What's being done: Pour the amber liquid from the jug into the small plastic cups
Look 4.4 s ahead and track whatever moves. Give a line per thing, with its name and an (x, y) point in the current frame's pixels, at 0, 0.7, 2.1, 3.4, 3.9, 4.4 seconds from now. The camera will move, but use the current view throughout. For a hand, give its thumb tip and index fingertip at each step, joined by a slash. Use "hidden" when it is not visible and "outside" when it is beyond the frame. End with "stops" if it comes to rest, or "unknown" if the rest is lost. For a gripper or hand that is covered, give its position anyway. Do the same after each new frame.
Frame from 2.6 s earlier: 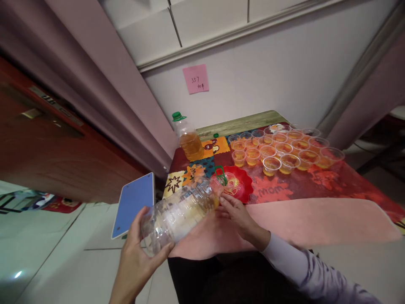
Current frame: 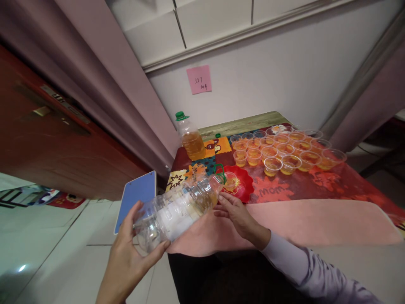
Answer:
clear plastic jug with green handle and white label: (177, 214) (178, 213) hidden hidden (187, 200) hidden
small clear plastic cup: (231, 182) (231, 182) (230, 181) (256, 170) stops
small clear plastic cup: (197, 172) (197, 172) (197, 172) (197, 172) (204, 172) (229, 181)
right hand: (217, 196)/(215, 199) (216, 195)/(215, 197) (227, 183)/(232, 172) (223, 172)/(221, 165) (206, 172)/(209, 170) (233, 183)/(233, 175)

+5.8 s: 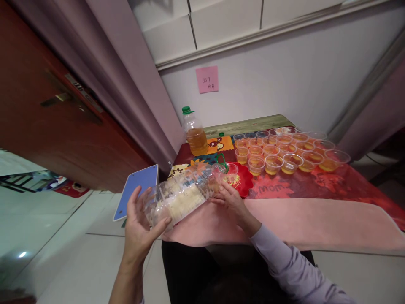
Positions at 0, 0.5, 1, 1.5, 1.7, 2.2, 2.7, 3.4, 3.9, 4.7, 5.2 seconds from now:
clear plastic jug with green handle and white label: (183, 194) (183, 193) (181, 192) (180, 190) (180, 190) (181, 187) (180, 186) (180, 185) (180, 187) (196, 166) (202, 159)
left hand: (171, 216)/(140, 187) (172, 210)/(142, 181) (170, 208)/(139, 178) (169, 206)/(136, 176) (169, 206)/(136, 175) (169, 205)/(135, 174) (168, 203)/(134, 171) (169, 201)/(133, 169) (168, 204)/(134, 173) (187, 179)/(163, 159) (196, 161)/(172, 144)
right hand: (217, 186)/(214, 181) (218, 184)/(214, 181) (218, 184)/(213, 182) (218, 183)/(213, 181) (218, 183)/(213, 180) (218, 182)/(213, 180) (218, 181)/(214, 180) (218, 181)/(213, 180) (217, 182)/(212, 181) (227, 160)/(224, 161) (230, 154)/(228, 158)

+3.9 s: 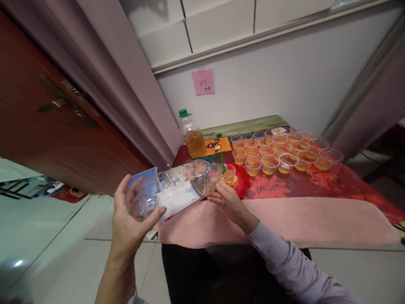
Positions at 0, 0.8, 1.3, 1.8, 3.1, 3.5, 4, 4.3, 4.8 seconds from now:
clear plastic jug with green handle and white label: (177, 189) (194, 168) (199, 161) (199, 155) (203, 157) (211, 151) (215, 144) (215, 141) (219, 137)
left hand: (166, 207)/(131, 177) (184, 181)/(160, 162) (193, 163)/(169, 147) (195, 157)/(170, 139) (195, 163)/(172, 148) (205, 153)/(183, 136) (212, 143)/(191, 123) (214, 140)/(192, 118) (221, 134)/(198, 106)
right hand: (214, 184)/(210, 182) (223, 162)/(221, 162) (227, 155)/(225, 159) (227, 154)/(225, 158) (233, 154)/(232, 153) (238, 154)/(238, 156) (242, 151)/(240, 157) stops

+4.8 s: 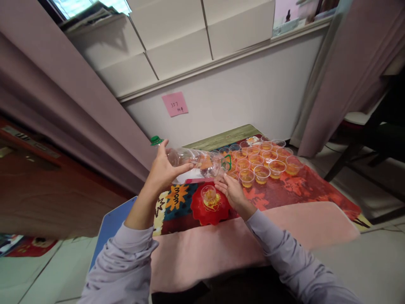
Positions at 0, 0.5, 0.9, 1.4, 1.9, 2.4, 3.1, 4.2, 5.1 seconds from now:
clear plastic jug with green handle and white label: (194, 165) (193, 171) (185, 189) (194, 181) (195, 174) (185, 218) (154, 197) stops
small clear plastic cup: (209, 196) (209, 196) (209, 196) (209, 196) (209, 196) (209, 196) (209, 196) (211, 197) (263, 190)
left hand: (194, 165)/(168, 139) (189, 174)/(164, 150) (173, 201)/(148, 176) (185, 191)/(161, 154) (189, 186)/(169, 144) (192, 261)/(172, 216) (169, 210)/(156, 200) (182, 235)/(173, 229) (198, 212)/(195, 217)

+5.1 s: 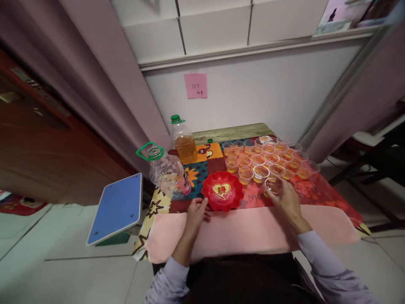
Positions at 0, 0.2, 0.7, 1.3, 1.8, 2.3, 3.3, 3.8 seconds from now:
left hand: (209, 196)/(203, 201) (216, 196)/(208, 199) (214, 196)/(206, 197) (214, 194)/(206, 197) (209, 192)/(202, 197) (205, 201)/(199, 198) (205, 202)/(196, 196) (213, 178)/(200, 143)
right hand: (264, 187)/(274, 178) (265, 190)/(280, 176) (270, 192)/(274, 181) (260, 200)/(256, 200) (240, 206)/(239, 197) (229, 166)/(229, 154) (228, 166)/(228, 159) (230, 170)/(232, 139)

